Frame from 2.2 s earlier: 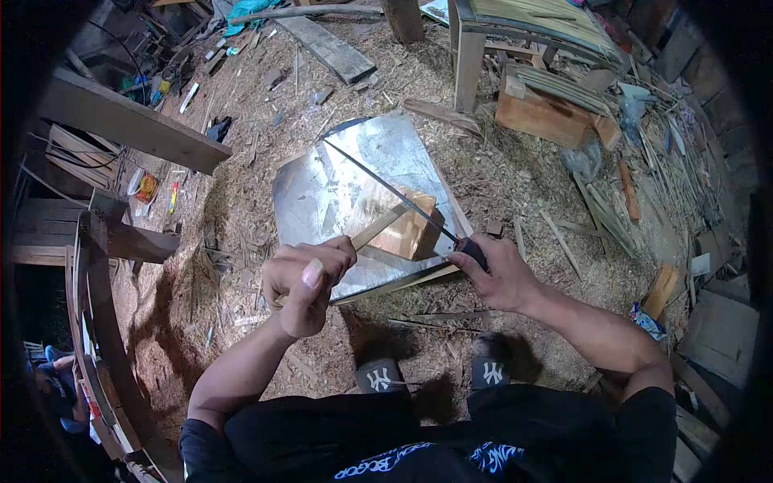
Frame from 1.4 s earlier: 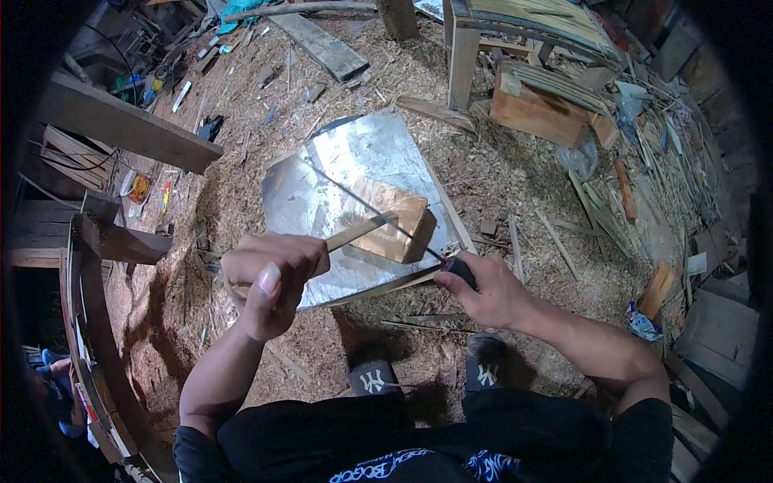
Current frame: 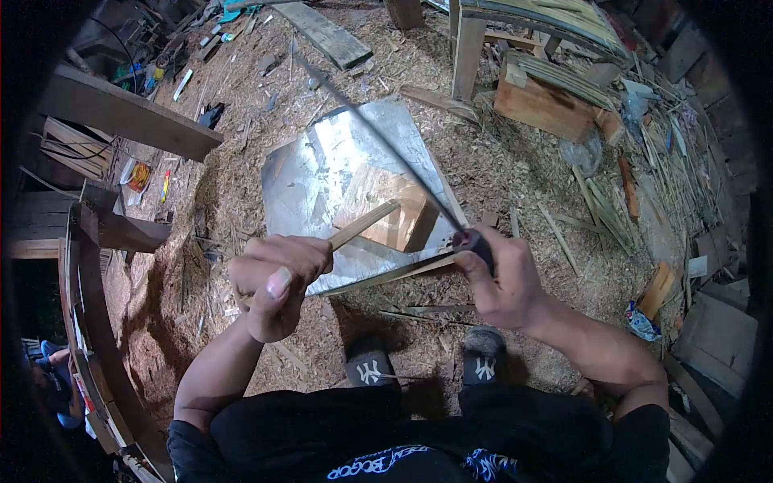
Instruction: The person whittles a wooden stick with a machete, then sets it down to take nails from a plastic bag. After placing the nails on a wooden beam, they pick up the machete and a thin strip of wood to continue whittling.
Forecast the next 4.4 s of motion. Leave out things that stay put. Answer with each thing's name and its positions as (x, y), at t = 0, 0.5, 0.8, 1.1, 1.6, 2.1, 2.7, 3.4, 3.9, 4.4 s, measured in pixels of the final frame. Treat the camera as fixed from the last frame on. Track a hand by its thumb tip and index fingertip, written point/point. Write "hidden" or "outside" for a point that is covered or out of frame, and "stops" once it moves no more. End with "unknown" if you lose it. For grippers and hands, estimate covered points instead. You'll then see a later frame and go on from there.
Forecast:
machete with black handle: (405, 163) (408, 147) (400, 205) (398, 211) (398, 210) (395, 211) (389, 181) (411, 204) (407, 206) (405, 184)
left hand: (283, 280)/(274, 289) (288, 283)/(278, 300) (292, 272)/(282, 292) (286, 275)/(281, 296) (285, 274)/(283, 294) (291, 273)/(285, 295) (288, 269)/(282, 292) (282, 262)/(281, 285) (291, 276)/(284, 290) (293, 279)/(284, 297)
right hand: (453, 253)/(462, 253) (457, 264)/(464, 252) (440, 262)/(462, 272) (441, 261)/(456, 271) (441, 265)/(457, 277) (439, 267)/(459, 274) (445, 266)/(463, 273) (450, 250)/(469, 274) (450, 258)/(463, 276) (453, 259)/(464, 270)

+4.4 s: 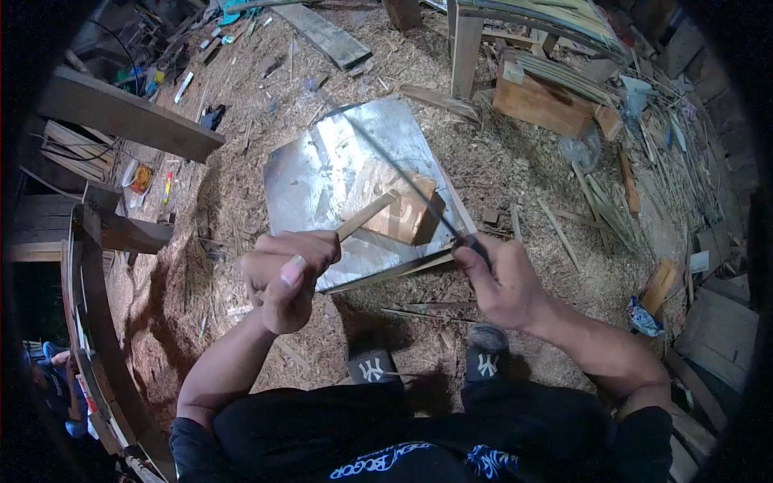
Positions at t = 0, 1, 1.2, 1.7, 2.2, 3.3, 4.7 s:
machete with black handle: (405, 178) (390, 187) (405, 205) (406, 207) (405, 206) (403, 192) (411, 194)
left hand: (295, 267)/(286, 288) (290, 250)/(285, 276) (289, 258)/(285, 278) (282, 252)/(277, 281) (285, 259)/(284, 288) (311, 285)/(294, 295) (304, 270)/(293, 291)

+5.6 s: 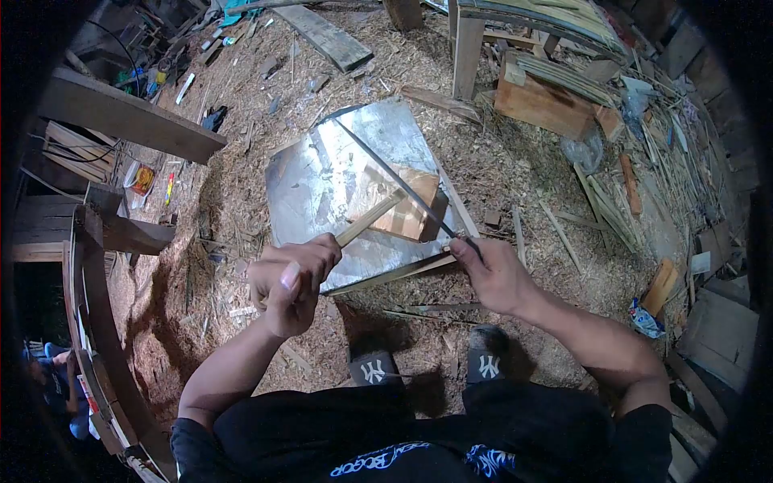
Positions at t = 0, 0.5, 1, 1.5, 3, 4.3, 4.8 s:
machete with black handle: (411, 193) (409, 192) (404, 153) (442, 128) (410, 182) (423, 163) (443, 199)
flat wooden stick: (350, 233) (351, 231) (349, 215) (339, 209) (338, 222) (333, 226) (324, 198)
left hand: (296, 270)/(292, 295) (294, 268)/(291, 296) (286, 217)/(284, 264) (285, 197)/(285, 248) (297, 237)/(294, 263) (283, 241)/(284, 270) (230, 168)/(242, 220)
right hand: (451, 241)/(467, 269) (451, 241)/(464, 260) (458, 234)/(460, 255) (473, 242)/(458, 265) (456, 246)/(470, 276) (468, 243)/(469, 284) (477, 227)/(475, 272)

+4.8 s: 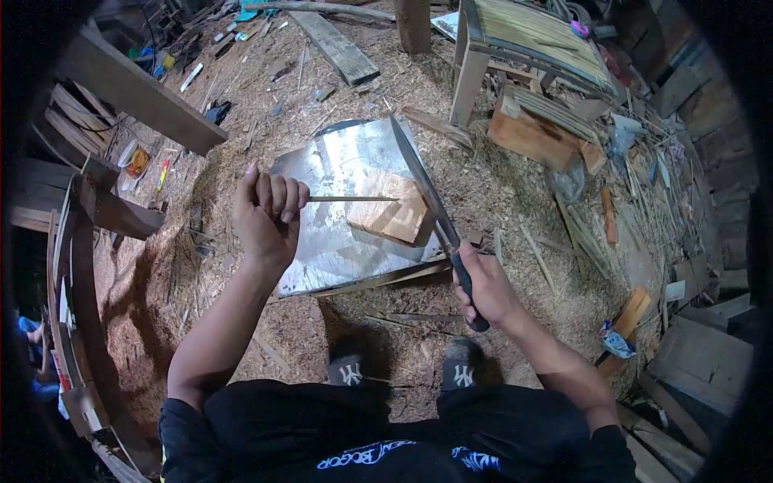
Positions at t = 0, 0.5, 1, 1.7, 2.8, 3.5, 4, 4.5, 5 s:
machete with black handle: (437, 213) (421, 209) (400, 222) (393, 220) (406, 217) (422, 215) (413, 215) (452, 213) (497, 247)
flat wooden stick: (336, 199) (370, 215) (384, 229) (372, 225) (371, 225) (372, 219) (365, 222) (343, 204) (364, 200)
left hand: (253, 160)/(258, 209) (287, 219)/(287, 252) (329, 245)/(319, 279) (286, 215)/(299, 267) (291, 222)/(299, 268) (286, 213)/(305, 261) (285, 210)/(302, 265) (267, 181)/(291, 194) (310, 184)/(321, 186)
right hand: (465, 239)/(460, 280) (456, 256)/(456, 287) (437, 270)/(444, 293) (434, 263)/(445, 286) (437, 255)/(452, 283) (455, 253)/(466, 284) (447, 252)/(459, 277) (479, 250)/(482, 260) (508, 272)/(521, 272)

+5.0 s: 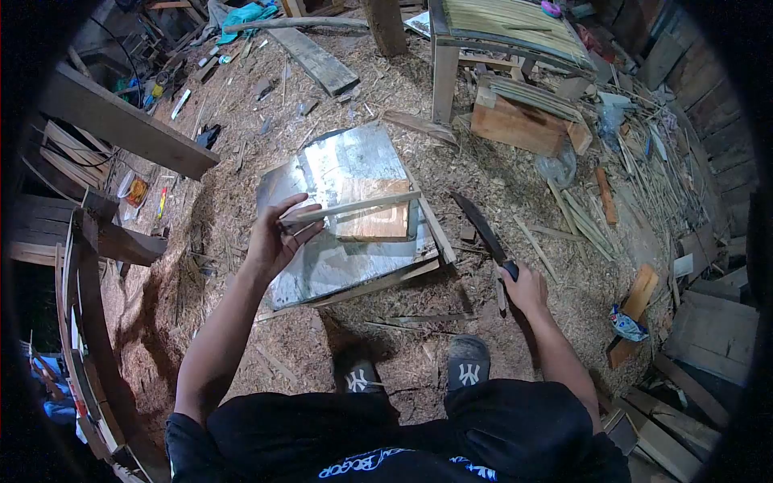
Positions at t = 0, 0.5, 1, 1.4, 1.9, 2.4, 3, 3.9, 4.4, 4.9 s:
flat wooden stick: (344, 208) (364, 208) stops
clear plastic bag: (556, 167) (556, 167) (556, 167) (556, 167) (557, 170) (569, 170) (582, 207) (554, 263) (534, 276) (535, 267)
left hand: (289, 198)/(302, 199) (317, 200)/(315, 202) (327, 178)/(329, 175) (408, 154)/(406, 144) (486, 172)/(480, 163) (479, 181)/(468, 174) (501, 192)/(491, 185) (541, 249)/(521, 235) (512, 256)/(510, 260) (514, 260)/(506, 261)
right hand: (503, 265)/(517, 264) (516, 264)/(523, 256) (559, 238)/(562, 235) (569, 202)/(572, 201) (569, 171)/(572, 173) (589, 171)/(587, 170) (599, 215)/(599, 208) (567, 273)/(575, 257) (554, 276)/(552, 266) (563, 263)/(569, 250)

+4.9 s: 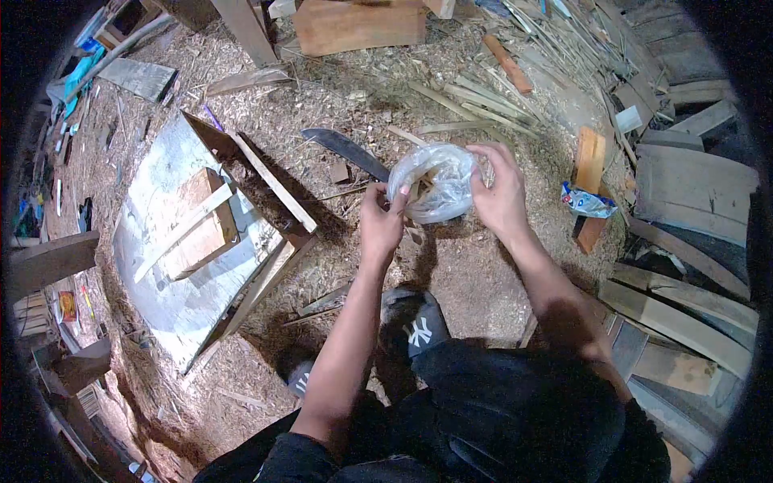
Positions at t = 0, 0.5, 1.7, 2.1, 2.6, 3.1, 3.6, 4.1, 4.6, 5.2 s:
clear plastic bag: (435, 182) (419, 187) (424, 184) (425, 180) (429, 189) stops
left hand: (405, 183)/(396, 188) (391, 182)/(384, 184) (394, 170)/(387, 171) (401, 164)/(394, 165) (395, 171)/(387, 171) (404, 181)/(394, 179) (413, 185)/(402, 181) (404, 181)/(395, 179) stops
right hand: (474, 164)/(474, 144) (426, 194)/(429, 175) (431, 189)/(434, 183) (431, 188)/(434, 179) (462, 197)/(460, 193) (455, 185)/(451, 174) (442, 200)/(438, 185) (446, 190)/(448, 187) (454, 180)/(449, 183) (457, 182)/(451, 171)

